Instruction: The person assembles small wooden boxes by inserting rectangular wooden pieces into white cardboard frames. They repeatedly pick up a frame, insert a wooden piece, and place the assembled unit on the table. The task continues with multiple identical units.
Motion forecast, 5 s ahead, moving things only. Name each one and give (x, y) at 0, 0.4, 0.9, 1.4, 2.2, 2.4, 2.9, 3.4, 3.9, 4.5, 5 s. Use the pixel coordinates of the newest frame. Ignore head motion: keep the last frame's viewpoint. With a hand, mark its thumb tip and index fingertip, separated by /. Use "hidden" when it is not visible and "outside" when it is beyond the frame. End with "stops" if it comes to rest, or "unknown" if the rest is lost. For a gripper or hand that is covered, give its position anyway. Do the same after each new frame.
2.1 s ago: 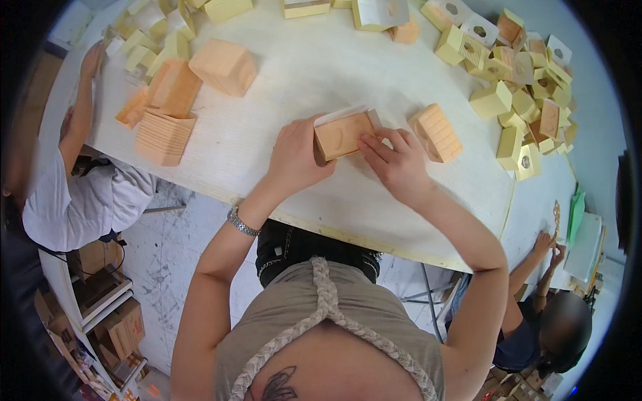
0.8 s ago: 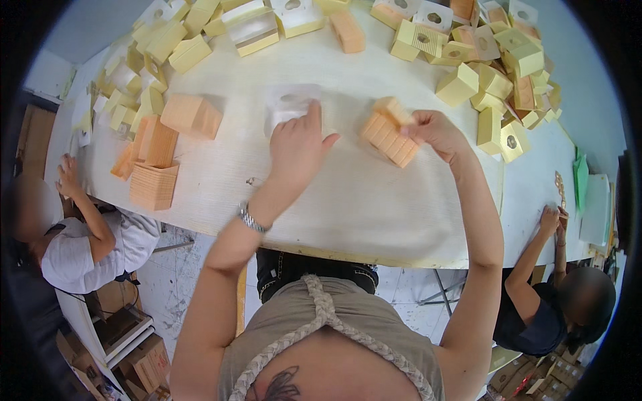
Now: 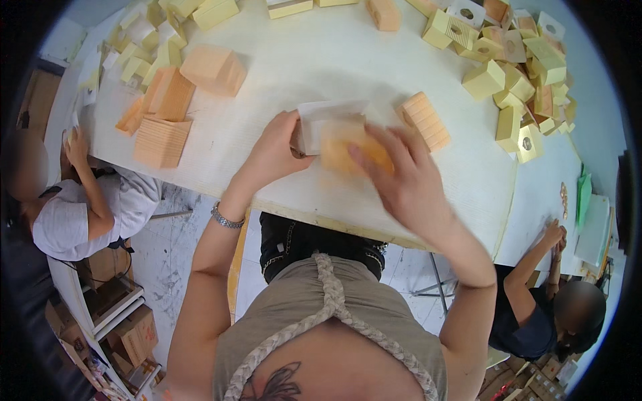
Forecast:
yellow and white cardboard box: (326, 125) (330, 117) (335, 119) (337, 121) (339, 121) (339, 117) (334, 114) (338, 112) (341, 115) (341, 117) (376, 86)
wood-coloured tray insert: (353, 152) (335, 137) (335, 135) (341, 134) (341, 137) (340, 133) (337, 130) (344, 125) (342, 132) (342, 133) (375, 98)
left hand: (311, 153)/(306, 116) (315, 158)/(313, 116) (318, 159)/(309, 120) (328, 162)/(313, 119) (323, 160)/(313, 122) (323, 159)/(312, 122) (324, 155)/(311, 119) (322, 155)/(316, 109) (325, 156)/(317, 110) (325, 157)/(312, 114) (311, 103)/(298, 62)
right hand: (372, 178)/(357, 149) (365, 154)/(354, 136) (374, 158)/(362, 139) (365, 148)/(361, 110) (369, 157)/(359, 140) (368, 152)/(361, 142) (369, 154)/(365, 147) (328, 159)/(316, 132) (374, 156)/(368, 143) (379, 154)/(371, 147) (407, 125)/(411, 117)

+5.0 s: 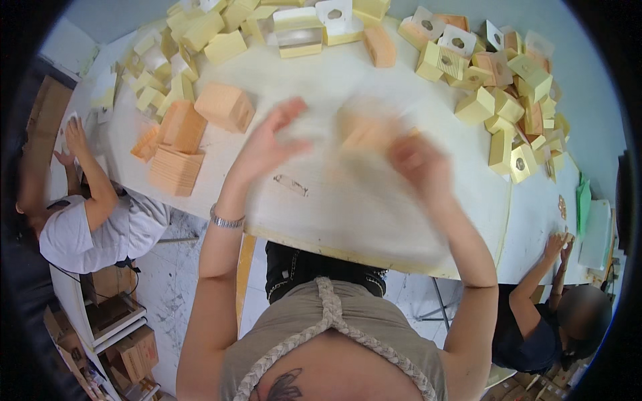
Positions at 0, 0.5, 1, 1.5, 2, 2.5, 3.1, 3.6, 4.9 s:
yellow and white cardboard box: (299, 33) (310, 55) (293, 49) (304, 65) (320, 177) (328, 157) (330, 162) stops
wood-coloured tray insert: hidden hidden (413, 129) (377, 184) (379, 197) (330, 175) (334, 175) (335, 176) (331, 178)
short stack of wood-coloured trays: (417, 154) (418, 155) (406, 146) stops
left hand: (311, 140)/(298, 101) (288, 46)/(290, 42) (265, 33)/(264, 26) (269, 57)/(266, 45) (316, 199)/(282, 140) (323, 200)/(307, 149) (325, 199)/(310, 155) (325, 200)/(316, 160) (314, 201)/(318, 153)
right hand: (399, 157)/(402, 149) (415, 160)/(416, 160) (413, 155)/(427, 151) (378, 199)/(385, 182) (390, 221)/(383, 193) (355, 189)/(342, 170) (357, 201)/(347, 189) (363, 172)/(355, 163) (332, 205)/(317, 194)

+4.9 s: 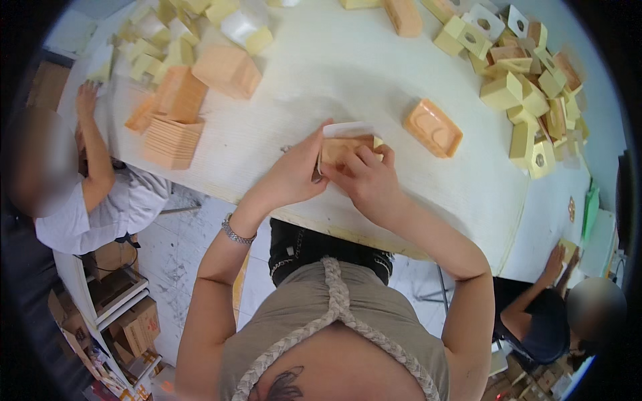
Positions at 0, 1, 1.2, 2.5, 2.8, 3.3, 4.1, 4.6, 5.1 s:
yellow and white cardboard box: (246, 31) (356, 71) (338, 75) (345, 121) (343, 123) (338, 120) (340, 127) stops
wood-coloured tray insert: hidden (438, 125) (396, 156) (354, 146) (348, 141) (346, 135) (349, 142) stops
left hand: (326, 177)/(333, 124) (335, 55)/(313, 21) (315, 68)/(309, 46) (338, 172)/(328, 116) (338, 164)/(321, 122) (338, 160)/(315, 119) (337, 164)/(317, 117) (339, 164)/(322, 120) (340, 163)/(322, 120)
right hand: (346, 183)/(330, 170) (444, 143)/(451, 142) (407, 162)/(409, 150) (380, 162)/(351, 157) (379, 165)/(359, 143) (385, 145)/(367, 130) (382, 148)/(366, 135) (385, 147)/(376, 129) (379, 152)/(371, 128)

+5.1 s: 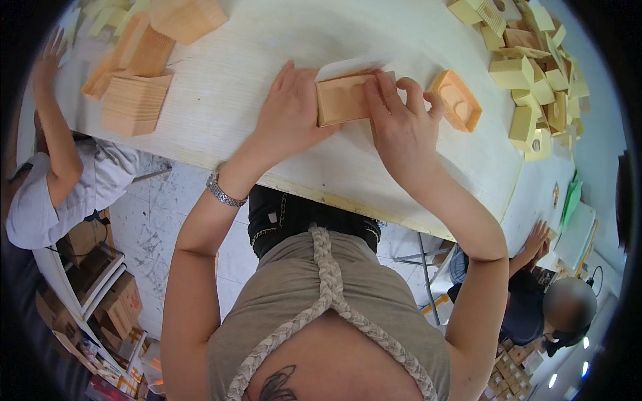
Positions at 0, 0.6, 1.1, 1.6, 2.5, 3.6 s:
yellow and white cardboard box: (351, 80) (347, 83) (351, 72) (579, 81) hidden hidden
wood-coloured tray insert: (349, 98) (345, 100) (356, 87) (580, 100) hidden hidden
yellow and white cardboard box: hidden hidden hidden (117, 7) (348, 11) (330, 79)
wood-coloured tray insert: hidden hidden hidden hidden (437, 92) (393, 161)
short stack of wood-coloured trays: (456, 100) (456, 100) (456, 100) (456, 100) (443, 98) (445, 96)
left hand: (334, 122)/(318, 70) (332, 123)/(317, 74) (325, 126)/(321, 81) outside (330, 52)/(332, 39) (294, 72)/(279, 47)
right hand: (382, 113)/(377, 85) (358, 124)/(356, 99) (334, 130)/(325, 98) (502, 72)/(537, 64) (425, 107)/(433, 105) (397, 141)/(405, 113)

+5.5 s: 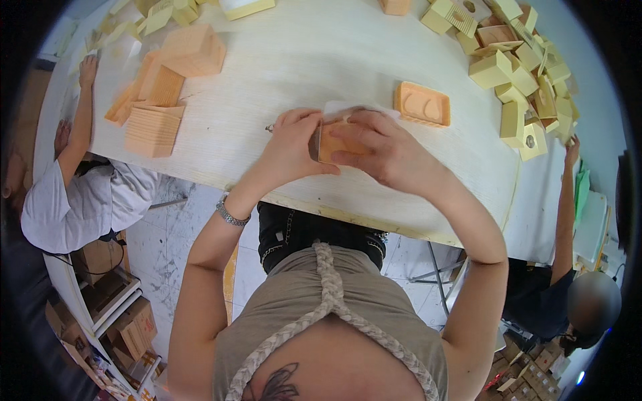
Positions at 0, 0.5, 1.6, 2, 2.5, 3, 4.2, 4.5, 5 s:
yellow and white cardboard box: (351, 120) (350, 115) (348, 115) (495, 66) hidden hidden hidden hidden hidden
yellow and white cardboard box: (247, 7) (247, 7) (247, 7) outside (333, 61) (333, 79) (320, 94) (316, 93) (315, 94)
wood-coloured tray insert: hidden hidden hidden (419, 100) (419, 101) (423, 99) (329, 121) stops
left hand: (333, 169)/(324, 118) (335, 161)/(316, 119) (327, 153)/(313, 119) (246, 10)/outside (330, 105)/(340, 87) (325, 112)/(291, 56) (320, 146)/(301, 75) stops
right hand: (362, 163)/(342, 152) (378, 149)/(365, 132) (334, 156)/(323, 141) (465, 74)/(471, 56) (424, 123)/(427, 121) (436, 115)/(441, 116) (359, 138)/(333, 118) (352, 133)/(332, 119) (352, 143)/(340, 121)

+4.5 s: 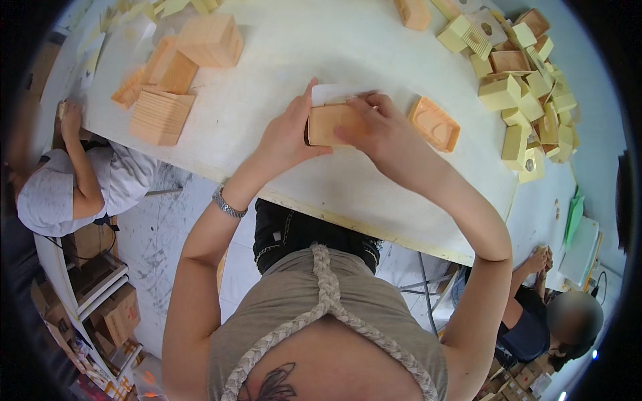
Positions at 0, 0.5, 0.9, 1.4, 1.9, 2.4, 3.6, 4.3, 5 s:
yellow and white cardboard box: hidden hidden hidden hidden hidden hidden (327, 50) (333, 115) (343, 123)
wood-coloured tray insert: hidden hidden hidden hidden hidden hidden (428, 120) (446, 101) (382, 149)
left hand: (329, 149)/(316, 76) (330, 148)/(314, 78) (328, 148)/(313, 77) (332, 151)/(319, 83) (330, 150)/(316, 82) (327, 147)/(315, 82) (302, 35)/(291, 35) (324, 101)/(335, 89) (322, 152)/(319, 106)
right hand: (361, 142)/(343, 127) (360, 152)/(351, 129) (375, 139)/(371, 125) (361, 155)/(355, 136) (361, 148)/(352, 134) (356, 158)/(343, 140) (421, 138)/(425, 137) (443, 111)/(456, 118) (399, 179)/(387, 151)

